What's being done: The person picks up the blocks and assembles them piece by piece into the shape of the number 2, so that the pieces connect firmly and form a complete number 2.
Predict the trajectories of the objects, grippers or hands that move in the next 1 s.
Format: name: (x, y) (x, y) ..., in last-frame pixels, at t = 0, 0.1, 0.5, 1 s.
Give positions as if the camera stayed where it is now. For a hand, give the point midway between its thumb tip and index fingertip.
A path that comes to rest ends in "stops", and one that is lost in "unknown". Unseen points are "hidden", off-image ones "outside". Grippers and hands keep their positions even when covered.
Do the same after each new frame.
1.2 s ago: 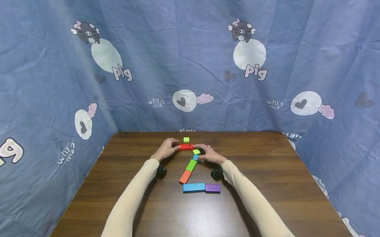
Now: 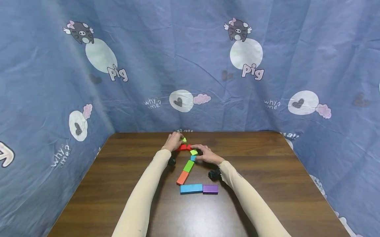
small lime green cube: (184, 140) (184, 140) (177, 141) (169, 145)
left hand: (179, 140) (179, 139) (172, 140) (163, 145)

